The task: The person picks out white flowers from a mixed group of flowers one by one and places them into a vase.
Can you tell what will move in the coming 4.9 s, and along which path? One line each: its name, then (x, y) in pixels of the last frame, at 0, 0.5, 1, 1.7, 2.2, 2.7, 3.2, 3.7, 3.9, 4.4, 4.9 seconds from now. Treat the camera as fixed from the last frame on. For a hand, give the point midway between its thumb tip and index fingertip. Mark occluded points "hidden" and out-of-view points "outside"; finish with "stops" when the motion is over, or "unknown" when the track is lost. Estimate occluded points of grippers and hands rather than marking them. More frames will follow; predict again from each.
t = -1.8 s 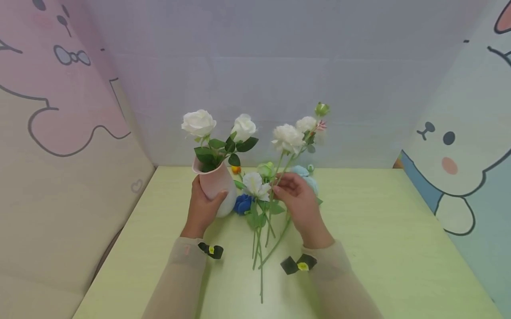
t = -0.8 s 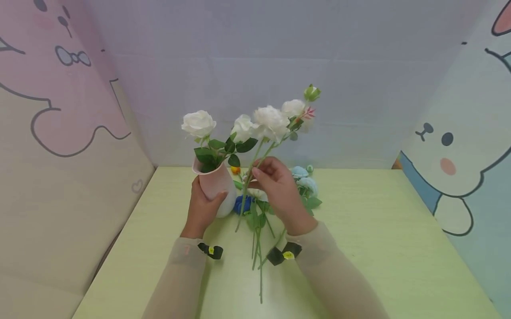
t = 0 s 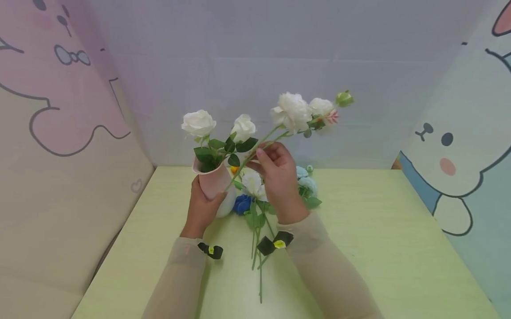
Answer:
white peony sprig with green bud: (296, 121) (304, 114) (314, 110) (328, 110) (308, 116) (293, 122) (282, 130) (275, 134) (272, 136) (263, 139) (263, 146)
right hand: (258, 150) (263, 140) (269, 134) (278, 128) (260, 134) (247, 141) (240, 147) (235, 150) (232, 152) (228, 157) (235, 157)

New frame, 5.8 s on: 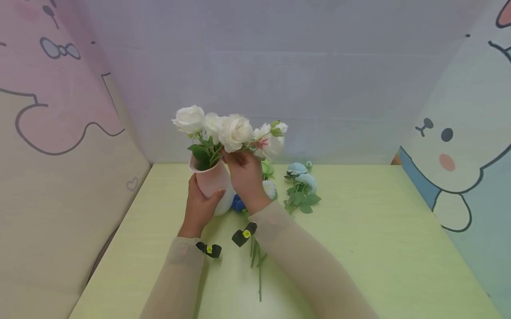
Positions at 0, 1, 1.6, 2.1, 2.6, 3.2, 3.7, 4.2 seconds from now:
white iris flower: (268, 189) (268, 189) (268, 189) (268, 189) (268, 189) (268, 189) (268, 189) (255, 184)
right hand: (222, 151) (225, 159) (241, 165) (258, 172) (271, 182) (264, 193) (256, 199) (255, 198)

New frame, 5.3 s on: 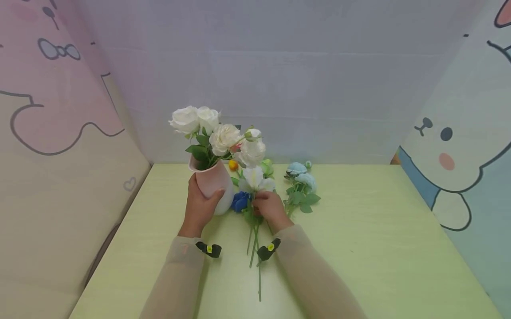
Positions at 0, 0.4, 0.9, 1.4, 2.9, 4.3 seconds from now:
white iris flower: (256, 182) (257, 178) (264, 167) (272, 160) (307, 139) (261, 120)
right hand: (252, 199) (254, 196) (254, 189) (257, 179) (272, 160) (231, 146)

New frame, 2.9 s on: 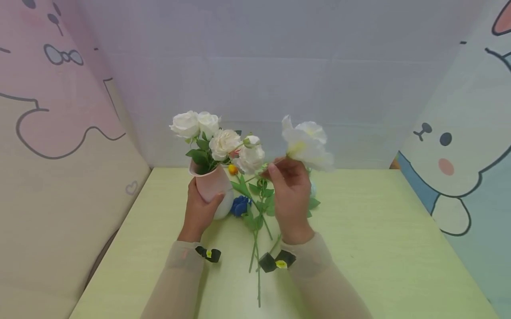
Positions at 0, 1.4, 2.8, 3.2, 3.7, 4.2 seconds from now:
white iris flower: (305, 144) (259, 126) (227, 147) (209, 159) (204, 164) (200, 163)
right hand: (271, 165) (231, 151) (214, 160) (204, 165) (210, 170) (212, 172)

